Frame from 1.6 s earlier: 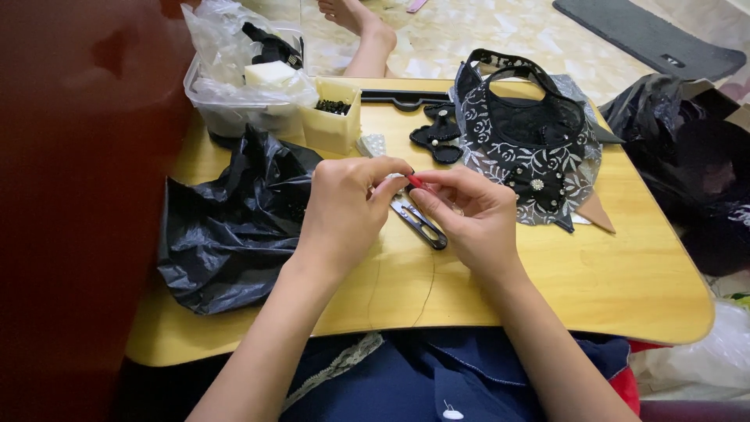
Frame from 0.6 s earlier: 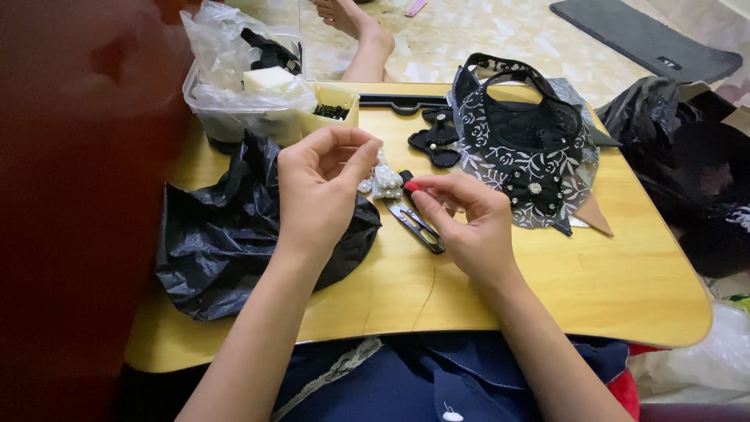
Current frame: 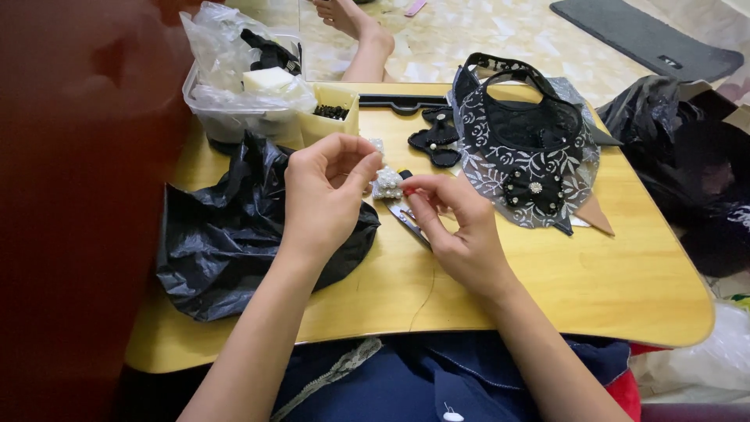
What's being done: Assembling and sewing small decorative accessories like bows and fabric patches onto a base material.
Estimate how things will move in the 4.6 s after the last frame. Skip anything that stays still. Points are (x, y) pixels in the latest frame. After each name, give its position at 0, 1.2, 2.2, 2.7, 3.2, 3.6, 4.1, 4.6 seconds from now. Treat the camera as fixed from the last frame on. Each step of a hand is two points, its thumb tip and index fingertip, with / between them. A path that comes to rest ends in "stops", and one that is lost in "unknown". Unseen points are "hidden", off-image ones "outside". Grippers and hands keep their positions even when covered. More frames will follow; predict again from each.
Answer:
red and clear needle threader: (411, 191) hidden (427, 201) (429, 201) (430, 199) (432, 194) (435, 191) (438, 189)
left hand: (378, 158)/(376, 155) (380, 169)/(378, 160) (420, 199)/(424, 188) (413, 191)/(417, 180) (416, 198)/(421, 190) stops
right hand: (411, 199)/(400, 188) (424, 190)/(410, 190) (440, 185)/(428, 179) (440, 187)/(431, 185) (437, 186)/(428, 184) (441, 181)/(431, 185) (432, 189)/(429, 185) (423, 191)/(433, 180)

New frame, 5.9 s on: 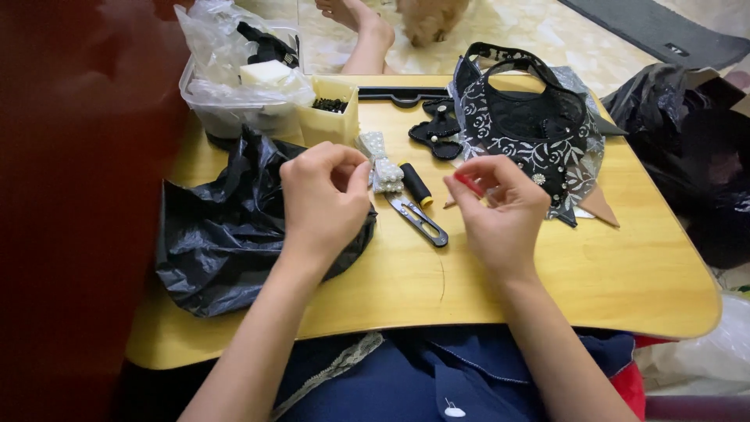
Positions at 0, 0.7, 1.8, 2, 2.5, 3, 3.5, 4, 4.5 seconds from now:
red and clear needle threader: (468, 183) (477, 184) (484, 190) (484, 190) (481, 192) (489, 188) (485, 185) hidden hidden
sewing needle: hidden (356, 138) (360, 145) (361, 148) (361, 149) (353, 148) (347, 147) (342, 147) (341, 148)
left hand: (363, 169)/(368, 169) (343, 137)/(350, 133) (356, 146)/(361, 148) (358, 149)/(362, 149) (354, 149)/(359, 149) (346, 145)/(351, 148) (340, 144)/(345, 146) (335, 144)/(341, 144) (334, 145)/(338, 144)
right hand: (443, 180)/(449, 171) (458, 181)/(467, 174) (457, 167)/(458, 164) (456, 167)/(458, 167) (455, 169)/(457, 173) (465, 161)/(460, 164) (449, 180)/(452, 164) (473, 162)/(468, 165) (470, 159)/(461, 164)

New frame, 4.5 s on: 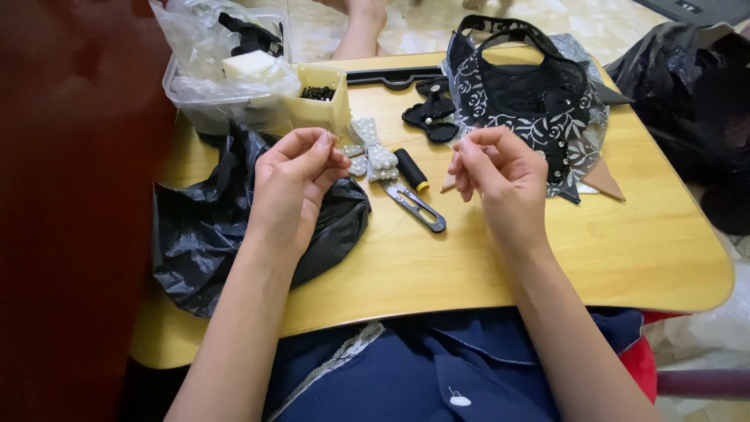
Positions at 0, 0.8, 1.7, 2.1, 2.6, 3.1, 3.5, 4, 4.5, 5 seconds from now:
red and clear needle threader: hidden (506, 158) hidden hidden hidden hidden hidden hidden (440, 163) (440, 163)
sewing needle: (333, 138) hidden hidden (348, 123) (384, 133) (384, 147) (390, 140) (443, 97) (506, 65) (530, 67)
left hand: (325, 135)/(330, 135) (329, 139)/(334, 138) (329, 129)/(333, 127) (335, 113)/(339, 113) (383, 144)/(387, 143) (400, 159)/(396, 147) (376, 140)/(386, 143) (400, 155)/(403, 141) (332, 106)/(340, 121) (289, 98)/(303, 113)
right hand: (465, 142)/(457, 147) (524, 123)/(519, 132) (425, 126)/(421, 109) (376, 135)/(363, 127) (391, 134)/(388, 121) (402, 125)/(399, 127) (397, 133)/(395, 136) (445, 101)/(436, 101) (505, 56)/(507, 62) (529, 60)/(529, 69)

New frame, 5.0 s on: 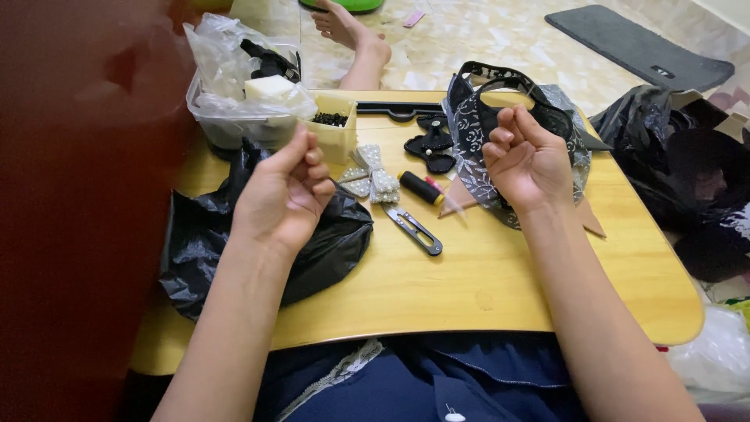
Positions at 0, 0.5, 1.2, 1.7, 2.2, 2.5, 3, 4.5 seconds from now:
sewing needle: (523, 108) (541, 111) (544, 117) (523, 117) (500, 118) (522, 116) (539, 119) hidden
spool of black thread: (422, 189) (422, 189) (422, 189) (443, 168) (400, 175) (398, 184) (350, 159) (278, 218)
left hand: (303, 121)/(315, 135) (239, 118)/(253, 126) (263, 143)/(268, 157) (459, 184)/(454, 150) (411, 187)/(407, 166) (408, 199)/(413, 175) (382, 155)/(367, 154) (309, 170)/(309, 176)
right hand: (522, 102)/(522, 110) (538, 111)/(536, 116) (544, 116)/(540, 125) (502, 103)/(506, 110) (499, 128)/(502, 130) (524, 120)/(522, 120) (538, 122)/(539, 132) (475, 145)/(477, 150)

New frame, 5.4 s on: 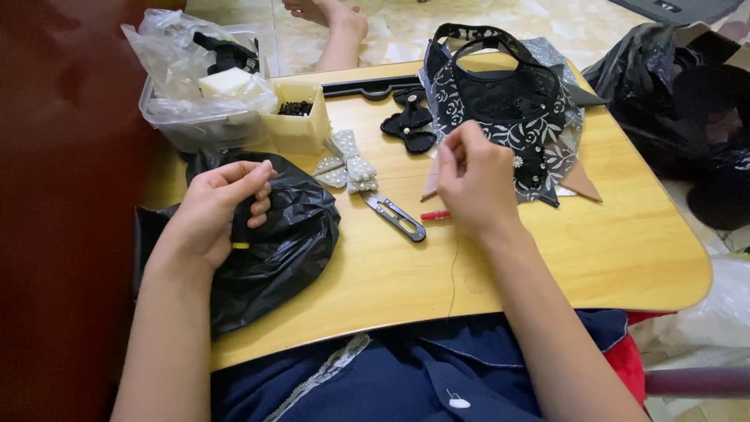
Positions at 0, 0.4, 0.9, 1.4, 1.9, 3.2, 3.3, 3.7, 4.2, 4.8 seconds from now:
spool of black thread: (241, 223) (239, 221) (260, 154) (376, 112) (342, 124) stops
left hand: (270, 163)/(275, 174) (279, 204)/(283, 183) (299, 154)/(289, 138) (381, 125)/(388, 111) (437, 108)/(434, 91) (376, 122)/(374, 112) (425, 127)/(412, 170) (432, 155)/(447, 173) (352, 146)/(372, 143) (329, 144)/(346, 143)
right hand: (444, 150)/(445, 154) (492, 134)/(492, 140) (523, 119)/(520, 121) (525, 121)/(519, 124) (477, 118)/(474, 121) (502, 81)/(506, 92) (483, 86)/(488, 93) (447, 101)/(448, 101) (481, 107)/(483, 105) (530, 146)/(531, 146)

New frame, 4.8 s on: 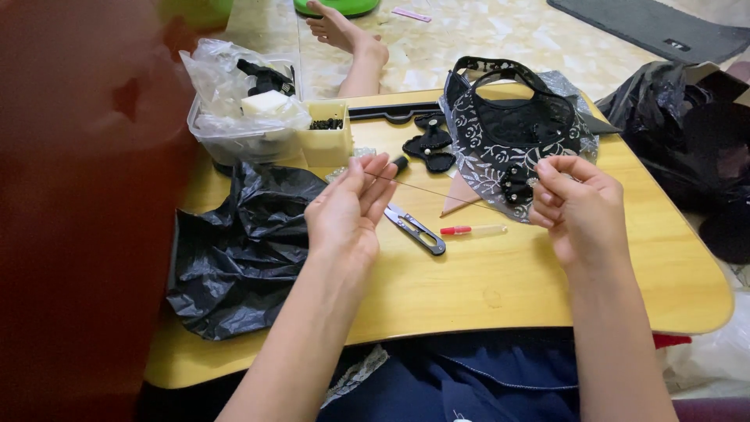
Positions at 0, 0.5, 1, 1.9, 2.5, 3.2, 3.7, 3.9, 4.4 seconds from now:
grey bow with pearls: (355, 164) (355, 164) (355, 164) (355, 164) (355, 164) (396, 133) (382, 145) stops
left hand: (354, 159)/(369, 159) (388, 176)/(387, 154) (369, 163)/(381, 163) (387, 176)/(395, 179) (404, 194)/(412, 196) (402, 199)/(414, 197) (395, 166)/(395, 165) (388, 166)/(394, 166) (376, 161)/(391, 167)
right hand: (544, 166)/(546, 167) (537, 175)/(536, 178) (550, 176)/(547, 179) (431, 163)/(433, 155) (400, 144)/(408, 162) (405, 118)/(427, 135) (404, 170)/(400, 180) (393, 177)/(391, 201) (419, 208)/(418, 225)

